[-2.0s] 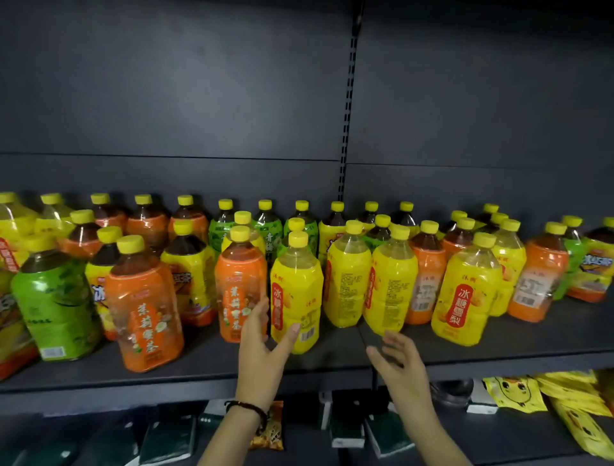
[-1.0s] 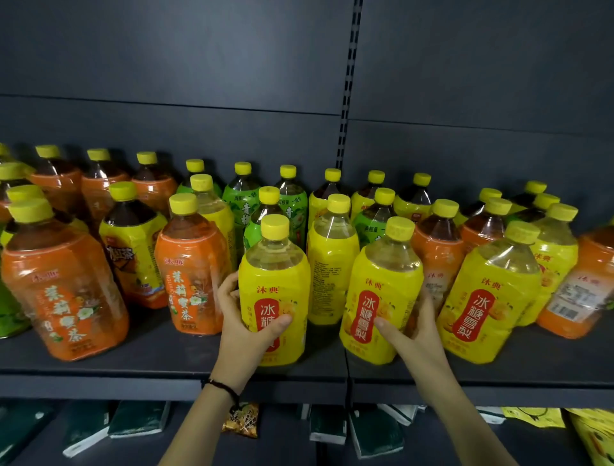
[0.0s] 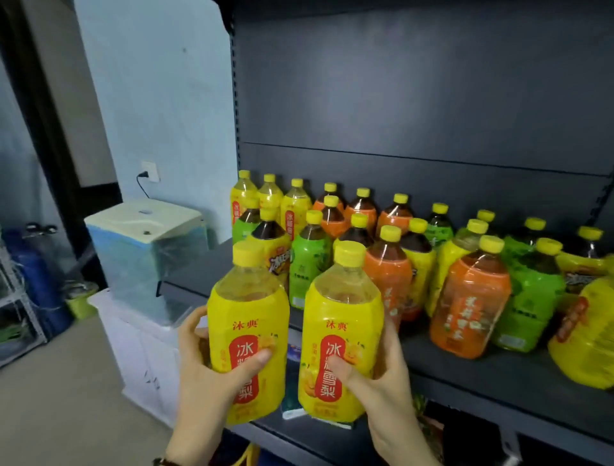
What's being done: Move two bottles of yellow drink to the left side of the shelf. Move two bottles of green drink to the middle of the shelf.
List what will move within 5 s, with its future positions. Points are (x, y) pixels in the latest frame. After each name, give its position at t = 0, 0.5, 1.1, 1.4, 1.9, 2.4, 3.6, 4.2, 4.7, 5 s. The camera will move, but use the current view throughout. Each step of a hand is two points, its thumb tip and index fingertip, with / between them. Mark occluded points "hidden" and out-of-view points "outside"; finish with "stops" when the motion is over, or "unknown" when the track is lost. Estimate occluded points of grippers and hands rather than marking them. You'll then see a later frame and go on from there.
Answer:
yellow pear drink bottle: (248, 336) (138, 288) (147, 242) (157, 228) (193, 219) (226, 213) stops
yellow pear drink bottle: (341, 336) (210, 288) (194, 237) (205, 227) (239, 221) (249, 216) (252, 211) stops
green tea bottle: (247, 224) (247, 224) (247, 224) (247, 224) (247, 224) (247, 224) (247, 224) (247, 224) (260, 228) (235, 236)
left hand: (273, 371)/(217, 307) (152, 299)/(117, 269) (147, 245)/(143, 232) (159, 235)/(153, 219) (196, 228)/(189, 209) (226, 228)/(220, 203) (210, 277)/(210, 269) (255, 225)/(260, 215) (275, 214)/(280, 208) (244, 214)/(249, 207)
right hand: (329, 378)/(366, 302) (194, 307)/(239, 262) (182, 251)/(215, 224) (192, 236)/(229, 215) (230, 228)/(265, 216) (243, 222)/(274, 217) (239, 297)/(247, 287) (282, 256)/(326, 248) (294, 261)/(329, 251) (292, 267)/(327, 253)

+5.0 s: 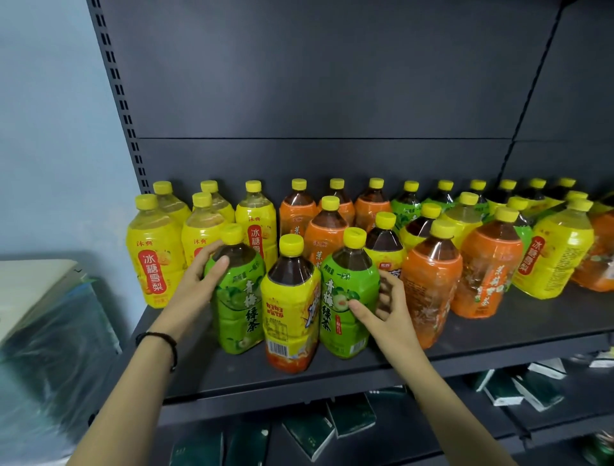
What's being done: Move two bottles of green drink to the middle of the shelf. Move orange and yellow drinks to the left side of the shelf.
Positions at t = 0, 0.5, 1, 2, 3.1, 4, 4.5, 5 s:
green tea bottle: (236, 291) (231, 322) (349, 371) (547, 297) (546, 288) (548, 278) stops
green tea bottle: (348, 295) (358, 303) (427, 330) (577, 274) outside stops
orange jasmine tea bottle: (431, 284) (431, 284) (431, 284) (431, 284) (468, 283) (486, 264) stops
yellow-label iced tea bottle: (419, 229) (419, 229) (419, 229) (419, 229) (419, 229) (430, 253) (410, 256) (411, 229)
left hand: (231, 252)/(226, 238) (246, 326)/(204, 272) (379, 381)/(307, 308) (583, 303)/(516, 257) (450, 291)/(392, 268) (457, 264)/(400, 241) (430, 261)/(375, 240) (487, 263)/(439, 246)
right hand: (348, 304)/(371, 269) (351, 302)/(378, 270) (423, 318)/(429, 280) (587, 270)/(586, 243) (539, 309)/(573, 263) (538, 296)/(582, 255) stops

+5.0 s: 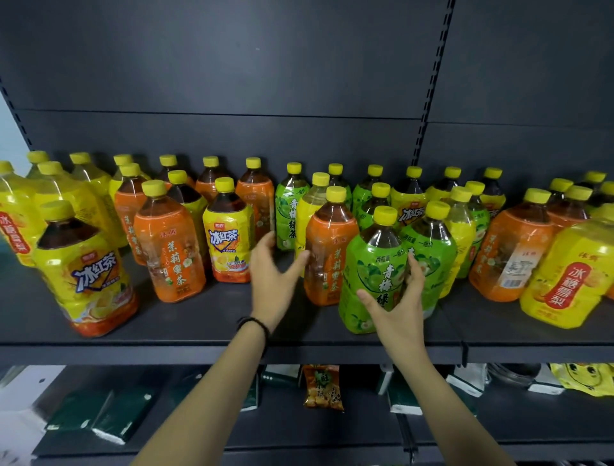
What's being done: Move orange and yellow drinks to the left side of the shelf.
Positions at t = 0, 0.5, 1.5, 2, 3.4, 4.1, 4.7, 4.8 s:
green tea bottle: (374, 273) (373, 272) (366, 267) (367, 265) (307, 232) (292, 194) stops
green tea bottle: (430, 255) (430, 255) (430, 255) (430, 255) (430, 255) (430, 255) (410, 266) (400, 270)
orange jasmine tea bottle: (330, 247) (320, 246) (178, 227) stops
yellow pear drink bottle: (310, 207) (310, 207) (310, 207) (319, 226) (222, 256) stops
left hand: (308, 252)/(272, 230) (334, 238)/(300, 214) (246, 240)/(227, 223) (331, 221)/(293, 199) (229, 255)/(201, 224) (230, 255)/(202, 223) (233, 252)/(201, 239) (231, 252)/(193, 237)
right hand: (356, 290)/(410, 248) (354, 291)/(408, 249) (349, 286)/(400, 247) (349, 286)/(402, 247) (291, 248)/(330, 228) (321, 246)/(337, 234) (404, 271)/(448, 255) (395, 279)/(436, 257)

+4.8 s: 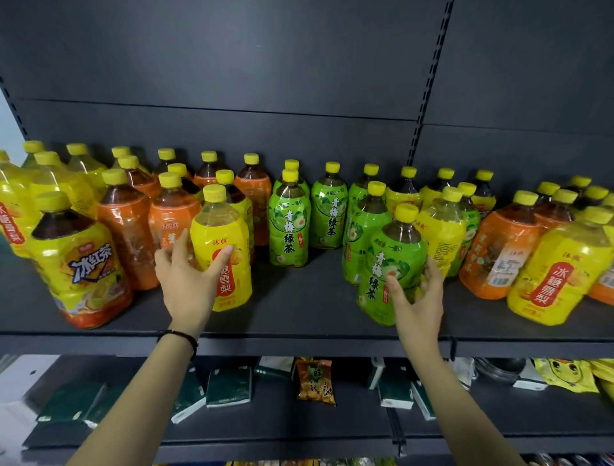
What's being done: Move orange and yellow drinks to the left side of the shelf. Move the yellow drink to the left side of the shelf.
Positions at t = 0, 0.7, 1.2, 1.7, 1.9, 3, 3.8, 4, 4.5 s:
green tea bottle: (392, 266) (305, 259) (285, 240) (288, 239) (296, 238) stops
yellow pear drink bottle: (222, 250) (222, 250) (222, 250) (222, 250) (222, 250) (222, 250) (165, 286) (41, 293) outside
green tea bottle: (365, 231) (365, 231) (356, 229) (333, 219) (331, 206) stops
yellow pear drink bottle: (442, 231) (442, 231) (442, 231) (442, 231) (442, 231) (359, 260) (245, 282) (151, 293) outside
left hand: (229, 246)/(190, 231) (317, 284)/(283, 247) (297, 260)/(266, 237) (298, 261)/(269, 235) (305, 261)/(276, 234) (235, 259)/(186, 239) (190, 293)/(150, 266) (55, 310)/(40, 275) outside
right hand: (388, 275)/(427, 255) (343, 256)/(353, 243) (343, 234)/(375, 222) (336, 223)/(351, 207) (350, 234)/(358, 221) (341, 279)/(371, 250) (245, 301)/(280, 261) (164, 313)/(216, 268) outside

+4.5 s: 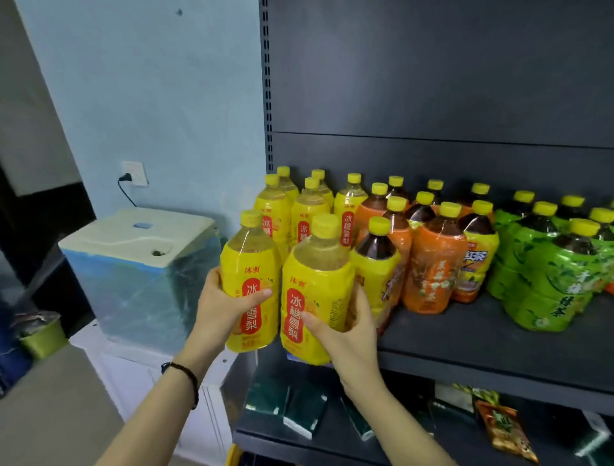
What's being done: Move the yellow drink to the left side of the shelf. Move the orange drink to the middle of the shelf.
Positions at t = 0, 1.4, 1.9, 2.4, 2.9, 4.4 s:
orange jasmine tea bottle: (398, 235) (398, 235) (398, 235) (398, 235) (398, 235) (367, 257)
yellow pear drink bottle: (250, 284) (265, 238) (264, 230) stops
yellow pear drink bottle: (317, 292) (311, 224) stops
yellow-label iced tea bottle: (376, 272) (376, 272) (344, 276) (323, 273) (310, 265) (313, 264)
left hand: (272, 291)/(237, 265) (274, 251)/(257, 235) (270, 249)/(239, 234) (329, 285)/(314, 262) (316, 281)/(284, 264) (392, 264)/(341, 235)
right hand: (299, 314)/(337, 269) (343, 302)/(349, 289) (322, 293)/(363, 267) (349, 293)/(362, 262) (425, 265)/(447, 253) (460, 249)/(484, 230)

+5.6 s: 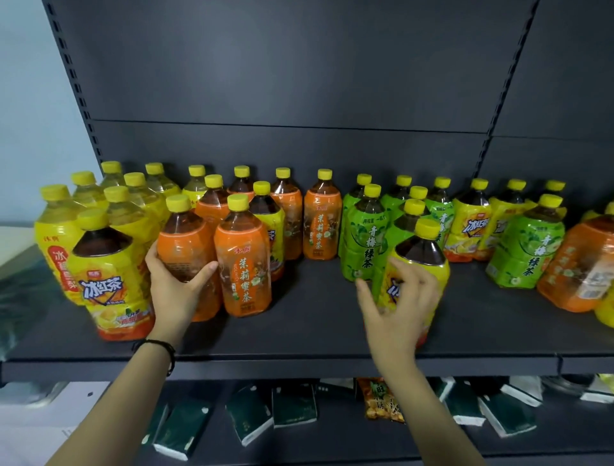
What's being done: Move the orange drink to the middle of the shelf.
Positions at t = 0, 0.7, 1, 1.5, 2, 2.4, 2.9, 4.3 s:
orange jasmine tea bottle: (189, 259) (189, 257) (187, 257) (197, 259) (241, 254) (270, 236) (276, 229) (278, 231)
orange jasmine tea bottle: (243, 258) (243, 258) (243, 258) (243, 258) (295, 247) (313, 229) (316, 223) (317, 224)
yellow-label iced tea bottle: (269, 223) (274, 226) (329, 253) (353, 249) stops
orange jasmine tea bottle: (213, 202) (213, 202) (213, 202) (213, 202) (213, 202) (213, 202) (213, 202) (229, 226)
left hand: (216, 262)/(161, 237) (214, 267)/(161, 238) (215, 266)/(162, 237) (221, 268)/(171, 234) (260, 267)/(223, 235) (275, 245)/(248, 221) (273, 234)/(256, 221) (238, 239)/(210, 221)
right hand: (359, 279)/(388, 257) (265, 230)/(288, 218) (320, 248)/(354, 233) (285, 271)/(313, 236) (273, 256)/(323, 222) (293, 234)/(341, 212) (298, 230)/(342, 212) (302, 232)/(343, 217)

